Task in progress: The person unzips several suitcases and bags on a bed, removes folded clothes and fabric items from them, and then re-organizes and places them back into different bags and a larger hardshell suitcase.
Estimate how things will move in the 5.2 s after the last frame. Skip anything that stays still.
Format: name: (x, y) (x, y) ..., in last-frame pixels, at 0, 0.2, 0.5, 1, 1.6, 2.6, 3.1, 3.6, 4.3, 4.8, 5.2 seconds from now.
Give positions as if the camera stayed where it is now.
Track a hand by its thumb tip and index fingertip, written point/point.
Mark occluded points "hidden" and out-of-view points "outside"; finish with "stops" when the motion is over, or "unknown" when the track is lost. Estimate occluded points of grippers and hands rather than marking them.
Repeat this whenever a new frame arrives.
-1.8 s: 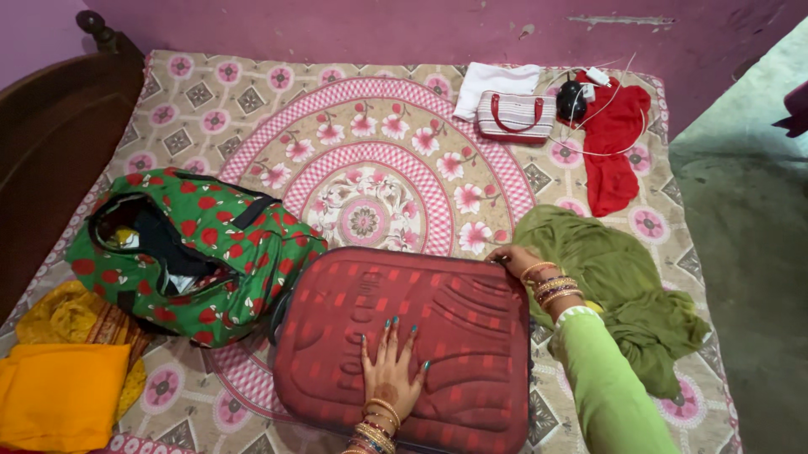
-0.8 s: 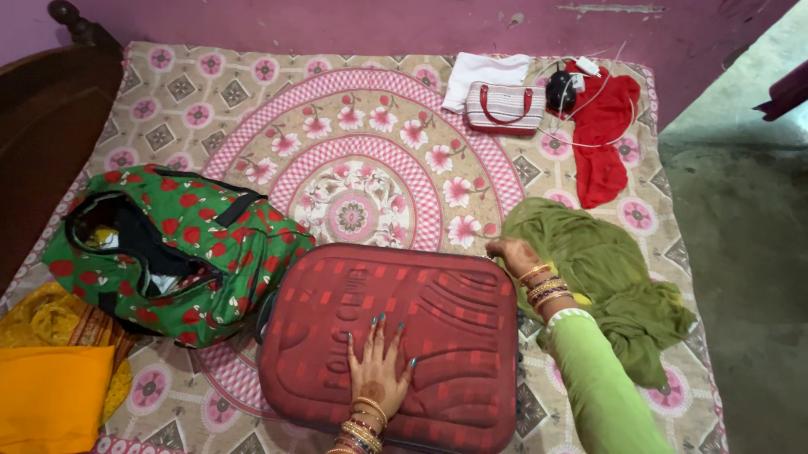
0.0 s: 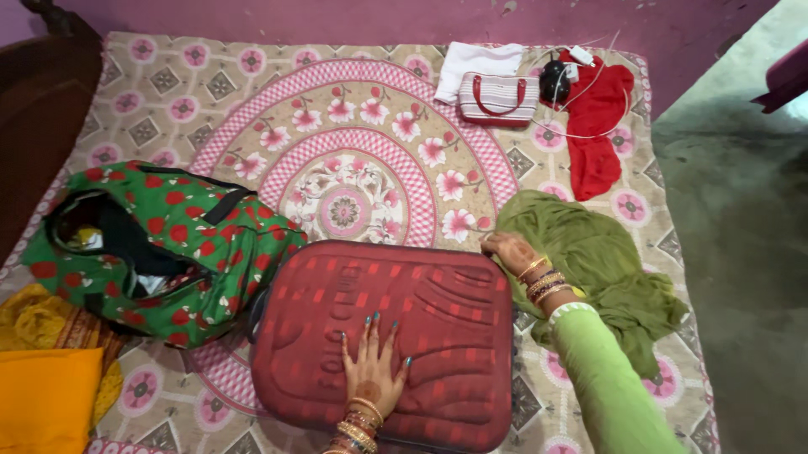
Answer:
left hand: (407, 360)/(393, 321) (415, 360)/(398, 320) (489, 413)/(494, 370) (503, 414)/(499, 356) (521, 431)/(516, 412) outside/(506, 391) outside/(499, 411) outside/(468, 419) (363, 435)/(393, 417) outside/(302, 442) (302, 412)/(306, 415)
right hand: (493, 250)/(487, 251) (509, 259)/(499, 258) (512, 268)/(503, 266) (516, 273)/(508, 270) (500, 253)/(493, 249) (523, 387)/(520, 359) (535, 425)/(527, 415) outside outside outside (286, 448)/(293, 443)

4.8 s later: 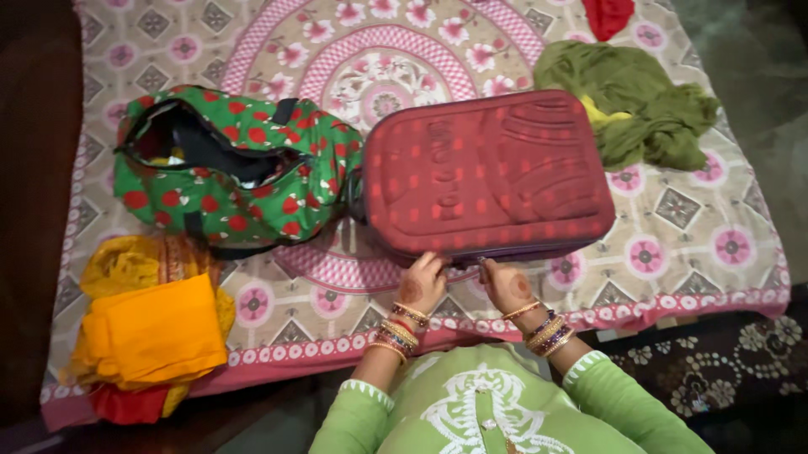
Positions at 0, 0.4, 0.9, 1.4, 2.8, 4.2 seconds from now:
red hardshell suitcase: (486, 177) (483, 181) (480, 177) (484, 168) (490, 156) (469, 149)
left hand: (442, 275)/(446, 262) (417, 267)/(418, 272) (417, 268)/(416, 262) (393, 258)/(394, 260) (377, 110)/(379, 115) (427, 190)/(397, 155)
right hand: (483, 273)/(485, 272) (425, 281)/(429, 277) (451, 258)/(437, 231) (442, 237)/(412, 223) (464, 220)/(441, 199) (505, 75)/(520, 15)

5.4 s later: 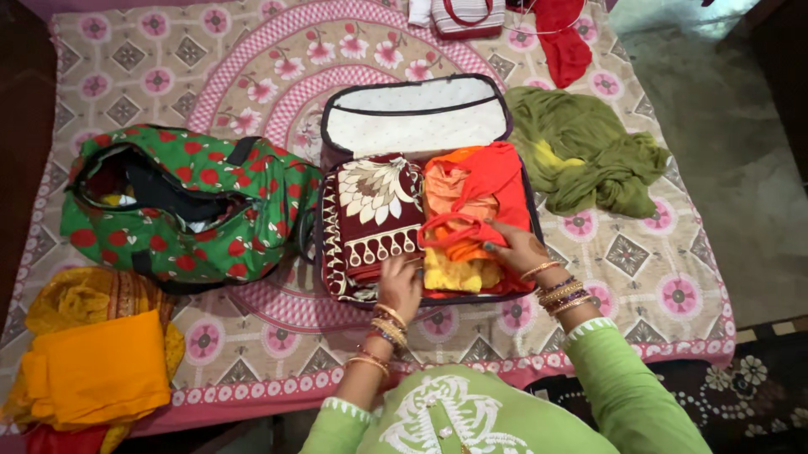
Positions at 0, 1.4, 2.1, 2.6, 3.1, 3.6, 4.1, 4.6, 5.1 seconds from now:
red garment with straps: (480, 208) (580, 225) (684, 240) (620, 269) (573, 250) stops
orange and yellow folded clothes: (457, 271) (456, 222) (492, 213) (498, 216) (494, 219) (476, 225) (499, 223) (509, 226) (672, 240)
left hand: (416, 276)/(416, 263) (425, 251)/(433, 253) (505, 285)/(472, 229) (494, 294)/(495, 242) (501, 285)/(459, 234) (471, 248)/(430, 227) (479, 272)/(482, 240) (501, 292)/(503, 265) (403, 269)/(365, 238)
right hand: (488, 251)/(489, 223) (667, 173)/(606, 162) outside/(798, 195) (652, 272)/(659, 263) (525, 281)/(530, 265) (503, 229)/(489, 233) (490, 219)/(486, 214) (520, 237)/(517, 231) (689, 250)/(679, 240)

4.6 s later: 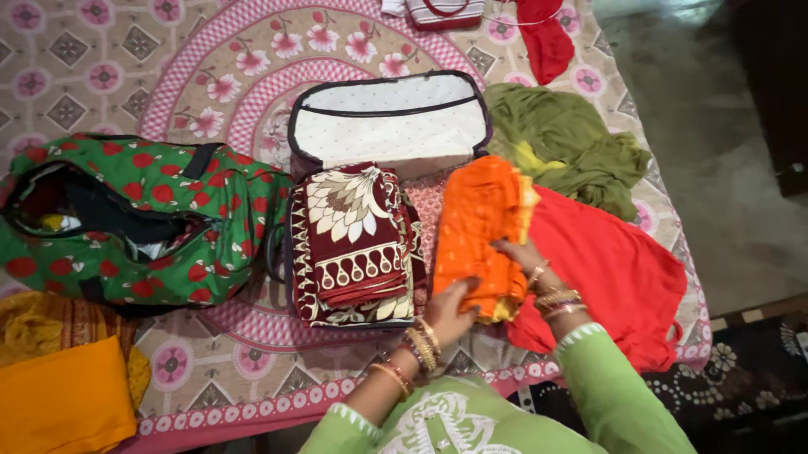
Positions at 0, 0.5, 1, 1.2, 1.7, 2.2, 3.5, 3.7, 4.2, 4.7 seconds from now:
orange and yellow folded clothes: (482, 237) (647, 247) (604, 280) (611, 278) stops
maroon floral folded sheets: (356, 243) (356, 243) (356, 243) (356, 243) (348, 247) (346, 245) (570, 158) (673, 133) (601, 146) (579, 156)
left hand: (475, 310)/(476, 280) (374, 285)/(331, 255) (372, 300)/(331, 270) (361, 296)/(328, 271) (336, 282)/(289, 262) (304, 259)/(293, 244) (532, 193)/(510, 142) (655, 147)/(620, 77) (660, 166)/(662, 138) (590, 207)/(596, 176)
right hand: (495, 244)/(493, 237) (664, 257)/(655, 245) (622, 287)/(659, 278) (559, 253)/(579, 232) (396, 251)/(405, 239) (387, 242)/(387, 239) (641, 222)/(618, 210) (717, 198)/(689, 188) (662, 178)/(634, 173) (625, 184)/(646, 170)

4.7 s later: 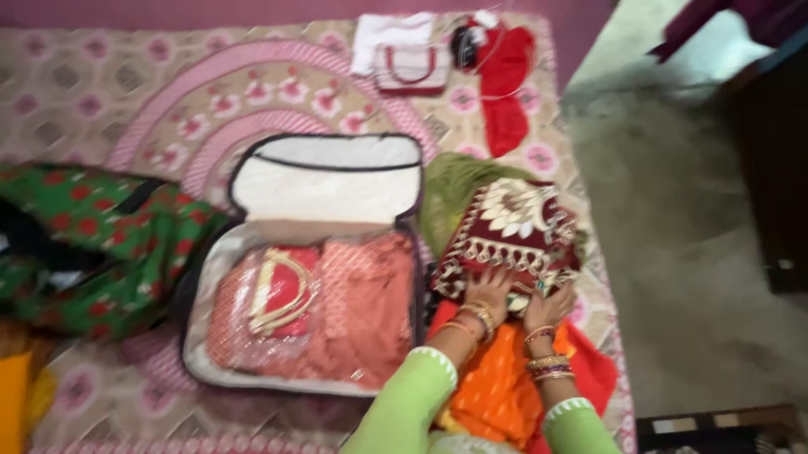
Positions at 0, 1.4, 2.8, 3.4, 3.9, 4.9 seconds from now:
red purse in plastic wrap: (280, 293) (274, 283) (290, 359) (356, 365) (415, 401) (567, 386)
pink embroidered clothes: (338, 309) (338, 309) (338, 309) (338, 309) (338, 309) (320, 313)
left hand: (502, 301)/(513, 269) (260, 302)/(253, 299) (237, 313)/(255, 311) (317, 386)/(306, 308) (411, 372)/(425, 355) (317, 321)/(322, 320)
right hand: (538, 284)/(564, 273) (345, 360)/(358, 342) (309, 368)/(331, 317) (404, 358)/(406, 339) (429, 409)/(469, 356) (561, 389)/(589, 402)

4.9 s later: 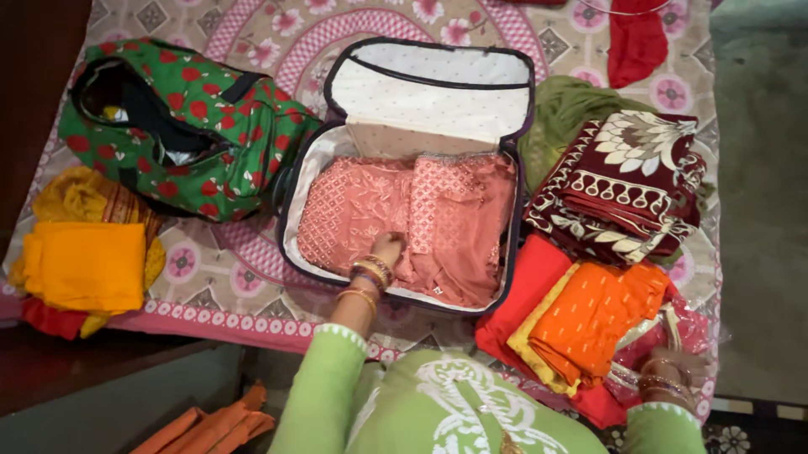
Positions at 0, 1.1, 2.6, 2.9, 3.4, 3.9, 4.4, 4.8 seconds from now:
pink embroidered clothes: (410, 227) (408, 192) (391, 190) (384, 192) (385, 188) (113, 241) outside (146, 242)
left hand: (407, 234)/(410, 234) (402, 175)/(417, 170) (354, 195)/(341, 185) (360, 204)/(348, 193) (403, 246)/(402, 230) (202, 316)/(187, 312) outside (86, 236)/(87, 223)
right hand: (650, 344)/(676, 363) (508, 214)/(508, 201) (439, 228)/(463, 205) (387, 257)/(412, 217) (447, 245)/(432, 230) (325, 241)/(324, 214) (240, 276)/(244, 235) (175, 267)/(182, 232)

